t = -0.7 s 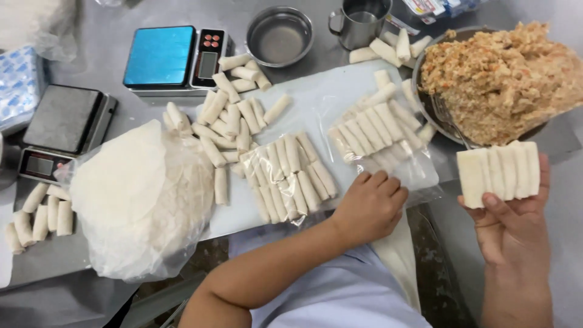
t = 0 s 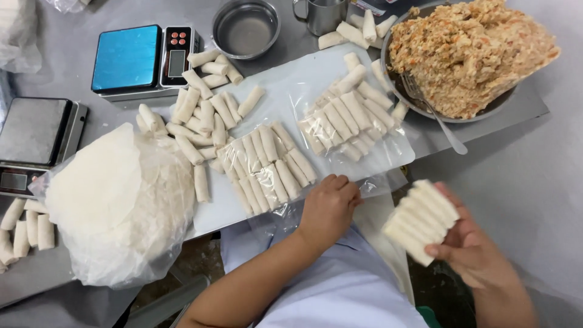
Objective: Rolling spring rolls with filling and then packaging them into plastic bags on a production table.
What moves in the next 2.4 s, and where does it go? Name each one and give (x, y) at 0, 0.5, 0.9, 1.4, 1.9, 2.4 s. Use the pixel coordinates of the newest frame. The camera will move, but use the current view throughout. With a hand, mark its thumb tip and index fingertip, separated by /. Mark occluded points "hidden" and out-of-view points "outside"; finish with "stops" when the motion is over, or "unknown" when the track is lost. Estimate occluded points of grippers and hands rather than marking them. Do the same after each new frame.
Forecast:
bunch of spring rolls: (421, 221) (394, 218) (419, 237) (408, 235) (402, 204) (390, 207)
left hand: (351, 199)/(351, 203) (364, 198)/(363, 198) (370, 208)/(361, 202) (378, 210)/(367, 197) (363, 198)/(363, 202) (365, 208)/(365, 211)
right hand: (428, 254)/(438, 188) (400, 248)/(412, 190) (431, 266)/(429, 199) (423, 262)/(412, 197) (400, 223)/(425, 186) (379, 232)/(414, 189)

